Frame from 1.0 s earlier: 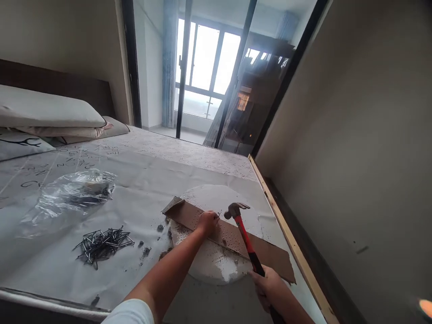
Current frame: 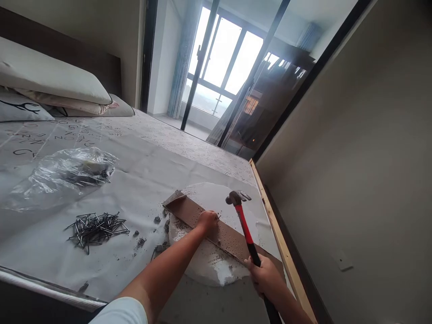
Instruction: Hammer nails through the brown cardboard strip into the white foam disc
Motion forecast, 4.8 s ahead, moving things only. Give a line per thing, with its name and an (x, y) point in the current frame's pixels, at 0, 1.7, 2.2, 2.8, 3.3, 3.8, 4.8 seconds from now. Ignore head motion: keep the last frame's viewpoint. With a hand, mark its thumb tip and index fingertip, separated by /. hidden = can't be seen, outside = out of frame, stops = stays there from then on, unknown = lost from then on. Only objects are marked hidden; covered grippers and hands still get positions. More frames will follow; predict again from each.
red and black claw hammer: (247, 233) (243, 263) (251, 273) (260, 266) (257, 259) (253, 258) (251, 262)
small metal nail: hidden hidden hidden (207, 223) (230, 214) (228, 215) (223, 217)
left hand: (218, 220)/(219, 222) (169, 209)/(172, 207) (154, 258)/(157, 260) (200, 227)/(201, 228) (227, 214)/(224, 216) (226, 215)/(224, 217) (223, 218)/(222, 221)
right hand: (242, 259)/(249, 268) (238, 302)/(234, 312) (246, 310)/(244, 323) (255, 298)/(250, 308) (251, 287)/(248, 298) (250, 288)/(246, 298) (248, 293)/(247, 305)

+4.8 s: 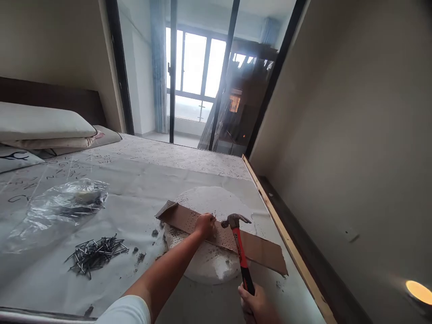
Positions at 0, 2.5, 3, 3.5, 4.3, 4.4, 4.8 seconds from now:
red and black claw hammer: (242, 253) (234, 318) (229, 304) (230, 312) stops
small metal nail: (214, 217) (211, 229) stops
left hand: (215, 218)/(216, 221) (166, 221)/(158, 219) unknown
right hand: (239, 282)/(244, 294) outside (257, 304)/(256, 298) (252, 305)/(250, 292) (231, 242)/(228, 245) (221, 234)/(221, 236) (210, 230)/(213, 229)

